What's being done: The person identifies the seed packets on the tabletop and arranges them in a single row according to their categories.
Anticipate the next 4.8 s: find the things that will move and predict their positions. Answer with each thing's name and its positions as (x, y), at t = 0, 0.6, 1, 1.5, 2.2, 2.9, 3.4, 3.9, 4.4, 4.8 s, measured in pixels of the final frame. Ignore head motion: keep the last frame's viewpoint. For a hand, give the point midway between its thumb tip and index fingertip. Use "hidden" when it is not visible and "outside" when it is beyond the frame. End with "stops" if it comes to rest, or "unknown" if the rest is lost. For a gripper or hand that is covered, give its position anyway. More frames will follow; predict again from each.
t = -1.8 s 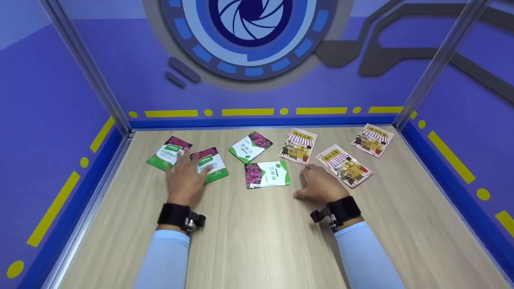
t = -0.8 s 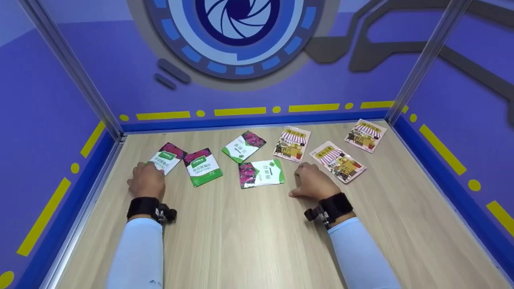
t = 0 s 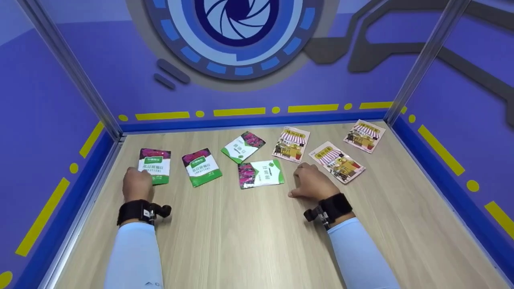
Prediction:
green impatiens seed packet: (154, 166) (179, 136) (213, 130) (235, 134) (249, 136) (254, 135) (255, 134) (255, 134) (254, 134) (238, 131)
left hand: (144, 174) (177, 152) (209, 148) (228, 152) (240, 155) (242, 153) (243, 154) (243, 153) (242, 153) (227, 149)
right hand: (295, 190) (295, 190) (296, 188) (284, 157) (270, 156) (275, 156) (275, 155) (277, 155) (275, 156) (272, 159)

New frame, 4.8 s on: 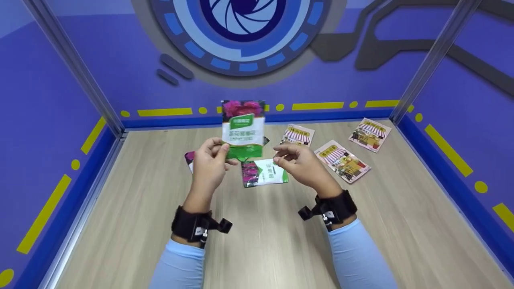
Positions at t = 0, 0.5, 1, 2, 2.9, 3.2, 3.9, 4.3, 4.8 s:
green impatiens seed packet: (243, 129) (188, 139) (162, 164) (165, 165) (156, 165) stops
green impatiens seed packet: (191, 161) (191, 161) (191, 161) (191, 161) (191, 161) (207, 165) (197, 163) (188, 162) (187, 163)
left hand: (232, 147) (176, 150) (152, 174) (172, 180) (197, 168) (220, 175) (209, 171) (203, 174) (198, 176)
right hand: (277, 158) (292, 173) (295, 188) stops

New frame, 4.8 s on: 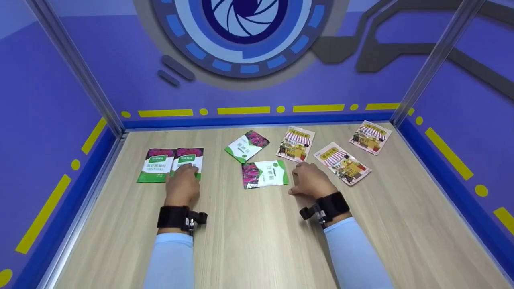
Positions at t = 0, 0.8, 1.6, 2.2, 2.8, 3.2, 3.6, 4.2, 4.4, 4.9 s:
white and green flower seed packet: (247, 146) (247, 146) (246, 145) (231, 149) (217, 161) (216, 163) stops
left hand: (198, 177) (206, 168) (243, 168) (232, 175) (232, 175) (229, 179) (228, 178) (230, 180) stops
right hand: (295, 190) (296, 190) (295, 189) (296, 190) (296, 192) (296, 191) (295, 189) (294, 189) (288, 183) (279, 187)

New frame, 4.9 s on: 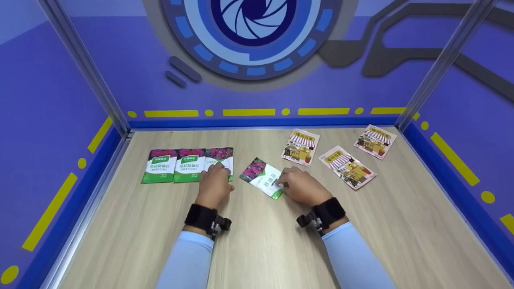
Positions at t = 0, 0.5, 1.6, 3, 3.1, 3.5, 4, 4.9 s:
white and green flower seed packet: (263, 178) (266, 173) (248, 163) stops
pink market-stall seed packet: (300, 147) (300, 147) (300, 147) (295, 148) (291, 151) (280, 156) (276, 159) (276, 161)
right hand: (283, 189) (279, 190) (253, 183) (294, 173) (293, 174) (284, 182) (281, 185) (282, 188)

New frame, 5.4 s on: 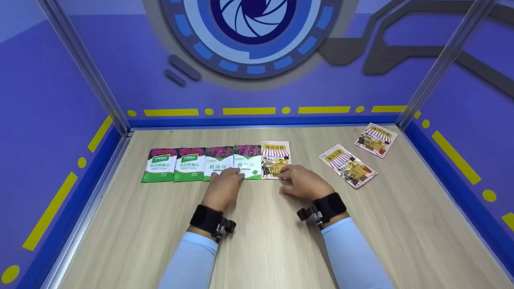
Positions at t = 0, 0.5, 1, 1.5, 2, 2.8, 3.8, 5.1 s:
pink market-stall seed packet: (348, 166) (348, 166) (345, 165) (327, 163) (315, 159) (308, 159) stops
right hand: (282, 186) (299, 173) (350, 172) (332, 173) (316, 171) (309, 171) (307, 171) (359, 164)

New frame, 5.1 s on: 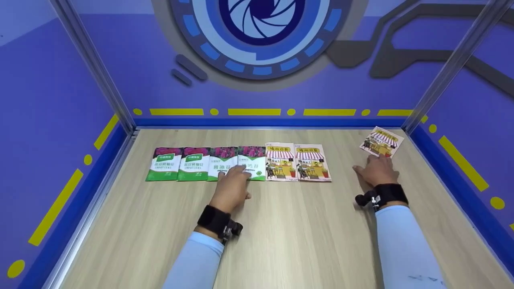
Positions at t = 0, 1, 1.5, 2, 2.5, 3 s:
pink market-stall seed packet: (381, 144) (359, 155) (348, 161) (343, 162) stops
right hand: (364, 168) (357, 176) (350, 175) (347, 176) (343, 172) (343, 173)

